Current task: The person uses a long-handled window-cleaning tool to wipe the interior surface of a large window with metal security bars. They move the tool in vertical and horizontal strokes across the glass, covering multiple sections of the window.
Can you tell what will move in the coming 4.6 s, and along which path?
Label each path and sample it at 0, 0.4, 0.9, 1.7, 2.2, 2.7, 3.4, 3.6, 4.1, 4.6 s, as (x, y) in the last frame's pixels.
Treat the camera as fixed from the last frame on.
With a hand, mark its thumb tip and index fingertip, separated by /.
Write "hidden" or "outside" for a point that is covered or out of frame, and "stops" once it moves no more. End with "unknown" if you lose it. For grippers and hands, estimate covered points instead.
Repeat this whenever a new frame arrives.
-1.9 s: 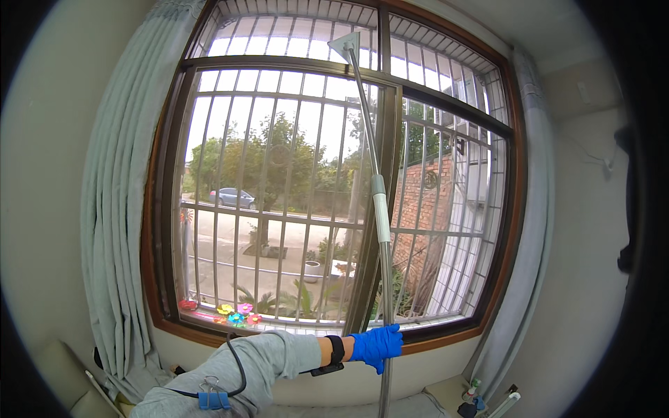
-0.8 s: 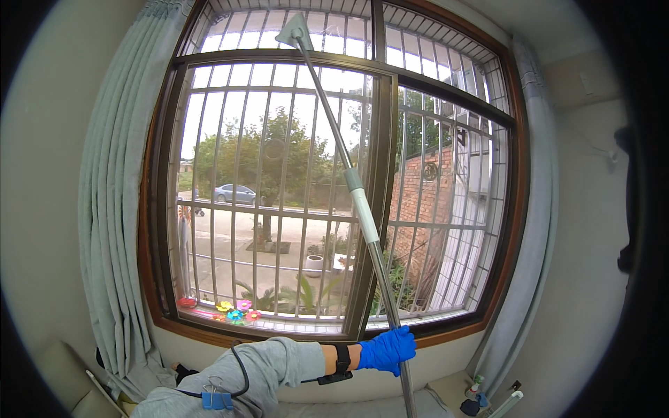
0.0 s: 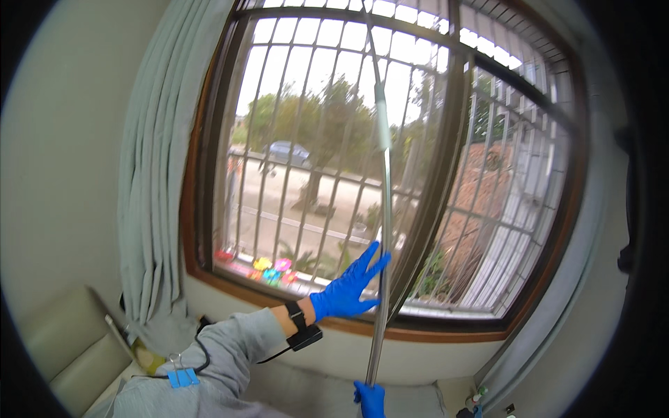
long-handled window cleaner with triangular head: (383, 125) (368, 122) (376, 120) (432, 173) (441, 194) (422, 160) (388, 67) (377, 61) (327, 54) (300, 62)
left hand: (380, 299)/(388, 254) (372, 289)/(355, 267) (390, 289)/(369, 269) (414, 340)/(398, 318) (413, 344)/(401, 311) (415, 277)/(412, 263) (399, 167)/(387, 154) (388, 159)/(377, 146) (345, 143)/(340, 140) (337, 144)/(332, 145)
right hand: (357, 383)/(357, 390) (331, 389)/(331, 395) (361, 397)/(361, 390) outside outside (344, 408)/(344, 416) (344, 354)/(344, 363) (339, 349)/(340, 358) (325, 339)/(327, 347) (355, 337)/(359, 346)

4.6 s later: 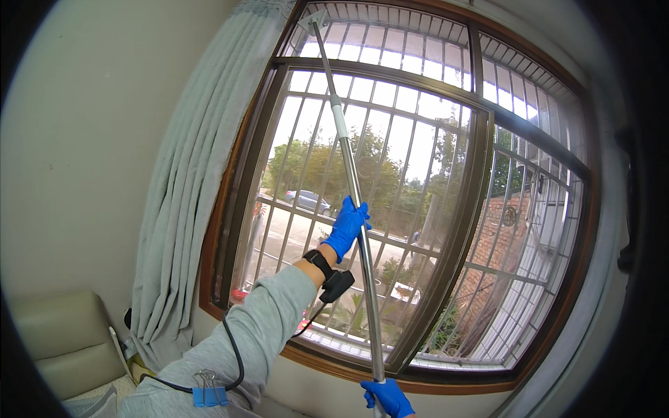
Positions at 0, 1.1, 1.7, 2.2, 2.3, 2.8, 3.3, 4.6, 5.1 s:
long-handled window cleaner with triangular head: (340, 122) (407, 136) (410, 122) (401, 95) (393, 85) (375, 59) (391, 66) (499, 175) (462, 158)
left hand: (367, 203)/(362, 203) (492, 225)/(481, 226) (504, 199)/(494, 204) (492, 162)/(484, 169) (477, 149)/(471, 156) (436, 102)/(426, 112) (455, 117)/(430, 120) (505, 281)/(485, 259) (473, 263)/(451, 241)
right hand: (365, 383)/(368, 391) (531, 397)/(542, 392) (556, 388)/(558, 392) (567, 370)/(570, 367) (558, 364)/(554, 371) (522, 321)/(516, 334) (525, 331)/(519, 346) outside outside

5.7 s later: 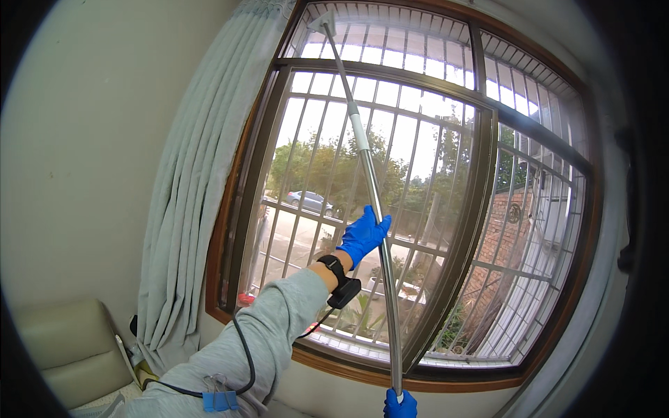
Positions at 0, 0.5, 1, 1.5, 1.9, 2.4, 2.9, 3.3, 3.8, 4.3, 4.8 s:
long-handled window cleaner with triangular head: (360, 133) (365, 148) (441, 197) (481, 235) (459, 233) (389, 211) (360, 190) (384, 193) (467, 261) (500, 250) (434, 360)
left hand: (390, 219)/(373, 215) (397, 237)/(384, 233) (447, 304)/(432, 288) (469, 344)/(454, 320) (452, 346)/(436, 322) (408, 321)/(398, 307) (375, 248)/(367, 234) (400, 261)/(397, 243) (456, 334)/(447, 307) (477, 327)/(470, 296) (389, 403)/(395, 375)
right hand: (390, 392)/(389, 401) (402, 403)/(403, 411) outside outside outside outside outside outside outside (485, 374)/(487, 359) (487, 318)/(470, 310)

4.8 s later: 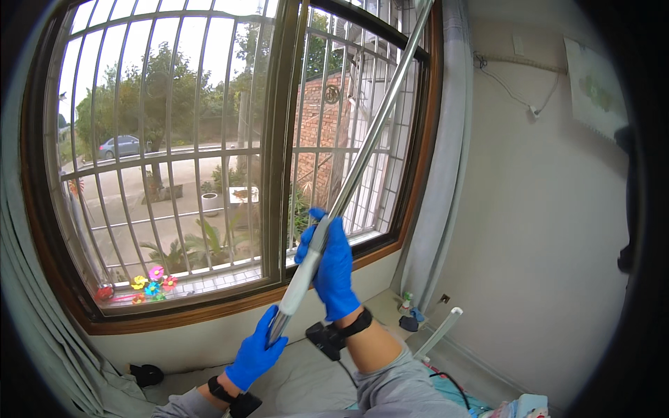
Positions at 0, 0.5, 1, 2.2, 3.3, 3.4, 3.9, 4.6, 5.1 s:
long-handled window cleaner with triangular head: (300, 282) (282, 281) (269, 310) (295, 329) (323, 292) (324, 287) (329, 246) (331, 191) (323, 190)
left hand: (286, 341)/(269, 309) (243, 403)/(236, 395) (225, 415)/(224, 410) outside (262, 410)/(262, 403) (263, 406)/(265, 399) (271, 369)/(273, 365) (246, 402)/(222, 387) (241, 399)/(224, 388)
right hand: (339, 219)/(312, 213) (299, 228)/(291, 228) (342, 166)/(320, 165) (391, 135)/(388, 148) (374, 179)/(367, 192) (370, 179)/(363, 191) (346, 228)/(326, 227) (304, 219)/(306, 233) (298, 218)/(298, 231)

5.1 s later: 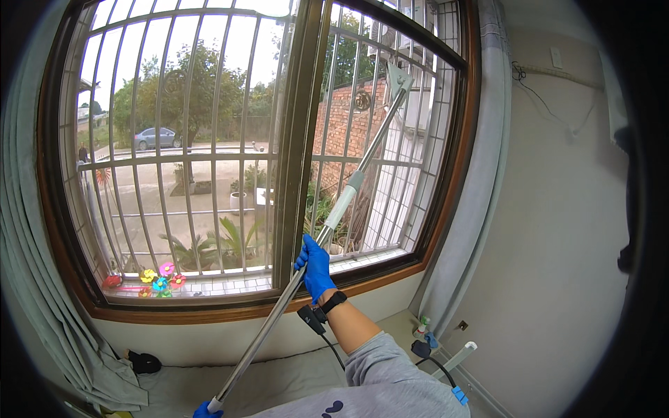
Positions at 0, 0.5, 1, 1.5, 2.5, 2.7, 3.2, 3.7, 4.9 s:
long-handled window cleaner with triangular head: (340, 207) (331, 204) (366, 165) (396, 147) (447, 108) (455, 111) (466, 123) (424, 106) (365, 115)
left hand: (224, 408)/(209, 393) (210, 408)/(202, 399) (202, 402)/(190, 393) (188, 393)/(181, 379) (176, 343)/(161, 311) (182, 352)/(164, 321) (235, 385)/(208, 346) outside/(133, 398) outside
right hand: (308, 235)/(307, 249) (299, 231)/(298, 246) (320, 218)/(307, 221) (326, 214)/(317, 222) (385, 122)/(365, 130) (402, 121)/(376, 126) (411, 123)/(390, 125) (344, 134)/(319, 143) (287, 191)/(270, 209)

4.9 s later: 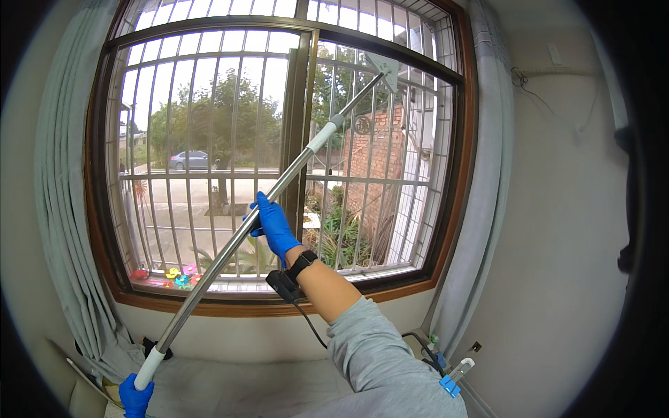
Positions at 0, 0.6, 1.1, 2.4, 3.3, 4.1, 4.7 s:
long-handled window cleaner with triangular head: (322, 137) (408, 134) (426, 135) (252, 140) (226, 167) (234, 146) (252, 163)
left hand: (151, 386)/(141, 384) (215, 354)/(201, 344) (232, 350)/(217, 342) (125, 413)/(116, 410) outside unknown
right hand: (260, 193)/(252, 206) (360, 166)/(352, 174) (384, 160)/(366, 170) (185, 207)/(187, 226) (158, 243)/(152, 262) (169, 226)/(159, 250) (196, 248)/(187, 270)

